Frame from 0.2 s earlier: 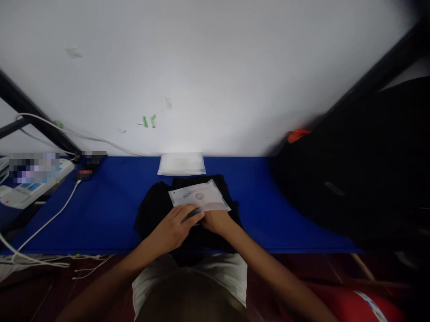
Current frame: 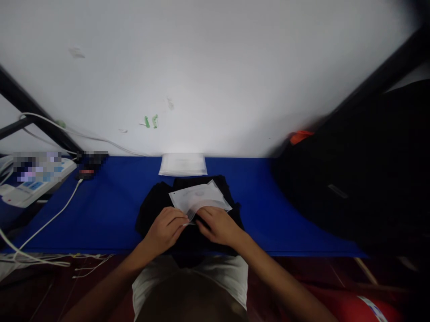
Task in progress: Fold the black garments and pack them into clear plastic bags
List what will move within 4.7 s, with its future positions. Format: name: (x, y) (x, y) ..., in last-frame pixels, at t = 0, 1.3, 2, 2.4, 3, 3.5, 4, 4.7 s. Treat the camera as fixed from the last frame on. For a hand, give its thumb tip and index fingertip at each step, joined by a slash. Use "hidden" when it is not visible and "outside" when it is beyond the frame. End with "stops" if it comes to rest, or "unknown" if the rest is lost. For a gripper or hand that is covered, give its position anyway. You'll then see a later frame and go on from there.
black garment: (202, 202) (193, 211) (182, 216) (221, 159) (223, 162) stops
clear printed plastic bag: (200, 199) (192, 209) (182, 212) (221, 158) (223, 162) stops
black garment: hidden hidden hidden (197, 216) (195, 216) (194, 219) (194, 207) (200, 194)
left hand: (184, 223)/(191, 221) (160, 212)/(161, 215) (167, 218)/(168, 219) (169, 213)/(171, 216) (175, 240)/(175, 229) (150, 232)/(158, 229) (155, 199)/(158, 195) (176, 196)/(178, 195)
right hand: (199, 222)/(192, 214) (224, 201)/(220, 199) (190, 212)/(181, 207) (227, 166)/(218, 155) (216, 204)/(201, 193) (237, 249)/(229, 241) (230, 201)/(228, 200) (229, 193)/(224, 192)

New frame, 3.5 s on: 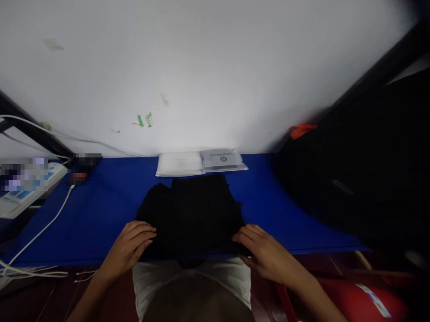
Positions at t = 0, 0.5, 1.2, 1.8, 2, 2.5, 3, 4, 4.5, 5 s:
black garment: (195, 224) (194, 211) (200, 196) (193, 200) (193, 200) (193, 201) stops
left hand: (150, 240)/(157, 236) (153, 204)/(156, 199) (174, 200)/(177, 199) (154, 199)/(153, 189) (154, 200)/(155, 190) (145, 217)/(150, 218) (155, 223)/(153, 210) (168, 206)/(167, 200) (153, 209)/(147, 207) (157, 196)/(153, 197)
right hand: (240, 252)/(232, 244) (232, 202)/(229, 201) (230, 194)/(225, 193) (233, 209)/(228, 208) (233, 209)/(228, 207) (233, 206)/(230, 204) stops

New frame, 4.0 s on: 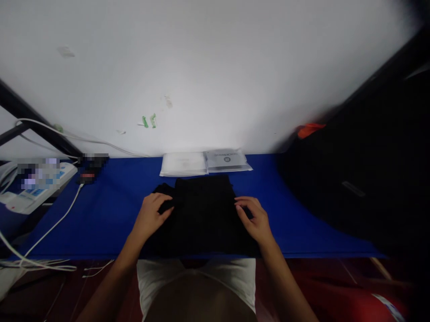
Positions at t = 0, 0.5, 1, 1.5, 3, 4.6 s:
black garment: (200, 201) (196, 202) (199, 202) (215, 208) (200, 218) (200, 201)
clear printed plastic bag: (183, 164) (183, 164) (183, 164) (183, 164) (196, 189) (197, 197)
left hand: (171, 205)/(170, 199) (156, 208)/(151, 205) (160, 195)/(156, 196) (197, 219)/(204, 212) (180, 214)/(199, 196) (190, 229)/(208, 212)
right hand: (238, 205)/(236, 206) (237, 206)/(234, 205) (238, 205)/(235, 206) (238, 206)/(236, 206) (213, 234)/(194, 218) (195, 217)/(189, 208)

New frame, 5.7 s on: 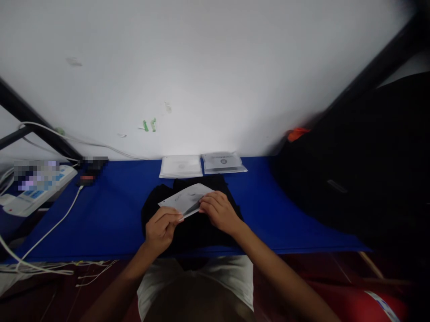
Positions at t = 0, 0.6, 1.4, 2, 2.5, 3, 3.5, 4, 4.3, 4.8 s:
black garment: (189, 201) (192, 211) (219, 158) (223, 159) stops
clear printed plastic bag: (187, 199) (190, 209) (218, 156) (224, 159) stops
black garment: hidden hidden (197, 215) (198, 216) (196, 219) (196, 208) (198, 193) (198, 202) (194, 201) (195, 201)
left hand: (179, 217)/(183, 220) (185, 230)/(188, 233) (163, 236)/(166, 229) (153, 245)/(167, 234) (151, 238)/(157, 237) (155, 208)/(157, 202) (181, 186)/(181, 178) (178, 221)/(180, 218) (157, 194)/(156, 187) (152, 215)/(151, 220)
right hand: (199, 209)/(198, 208) (203, 212)/(192, 201) (227, 159)/(223, 150) (219, 195)/(212, 183) (243, 234)/(237, 233) (234, 205)/(233, 201) (221, 184)/(216, 179) (234, 216)/(229, 216) (230, 211)/(227, 209) (232, 208)/(229, 205)

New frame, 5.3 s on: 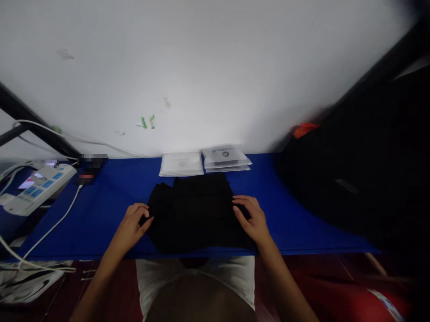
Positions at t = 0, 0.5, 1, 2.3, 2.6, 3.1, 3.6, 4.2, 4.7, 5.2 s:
black garment: (193, 200) (187, 201) (199, 202) (209, 208) (202, 223) (206, 233) (197, 222) (190, 213) (187, 206) (187, 206)
clear printed plastic bag: (181, 164) (181, 164) (181, 164) (181, 164) (181, 164) (183, 164) (189, 194) (186, 197) (184, 202) (185, 202)
left hand: (151, 217)/(147, 219) (128, 196)/(116, 192) (171, 212)/(166, 197) (191, 215)/(196, 207) (205, 231)/(205, 218) (170, 172)/(174, 172) (174, 212)/(185, 198) (168, 229)/(194, 208) (174, 235)/(199, 213) (185, 236)/(199, 214)
right hand: (235, 207)/(232, 203) (235, 206)/(233, 203) (236, 206)/(232, 203) (233, 209)/(231, 201) (210, 227)/(202, 213) (228, 251)/(207, 228) (220, 243)/(202, 226) (200, 231)/(189, 208) (186, 216)/(177, 206) (187, 218)/(179, 204)

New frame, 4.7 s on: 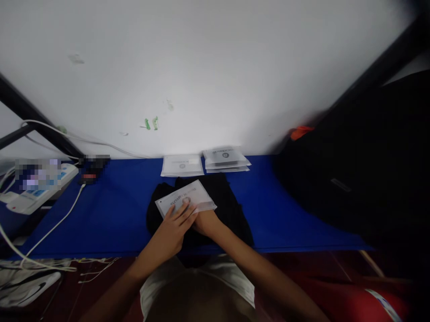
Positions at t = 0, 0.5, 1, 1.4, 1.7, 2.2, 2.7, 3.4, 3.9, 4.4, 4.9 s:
black garment: (189, 205) (189, 204) (197, 206) (197, 202) (182, 205) (184, 209) (206, 181) (229, 153) stops
clear printed plastic bag: (186, 200) (187, 201) (192, 202) (190, 202) (180, 204) (181, 208) (204, 180) (229, 152) stops
black garment: hidden hidden hidden hidden hidden hidden (200, 221) (201, 215) (195, 215) (196, 198) (199, 191)
left hand: (176, 232)/(201, 211) (187, 233)/(201, 212) (177, 226)/(186, 224) (177, 220)/(181, 222) (164, 218)/(166, 220) (168, 223)/(170, 226) (171, 235)/(173, 226) (167, 236)/(172, 235) (163, 227)/(165, 226) (167, 191)/(169, 187) (175, 183)/(177, 181)
right hand: (188, 215)/(179, 205) (188, 217)/(181, 203) (187, 232)/(185, 222) (188, 218)/(185, 218) (209, 198)/(205, 197) (202, 215)/(193, 198) (227, 187)/(214, 173) (223, 181)/(221, 165) (231, 231)/(218, 225) (225, 190)/(222, 180) (222, 176)/(217, 177)

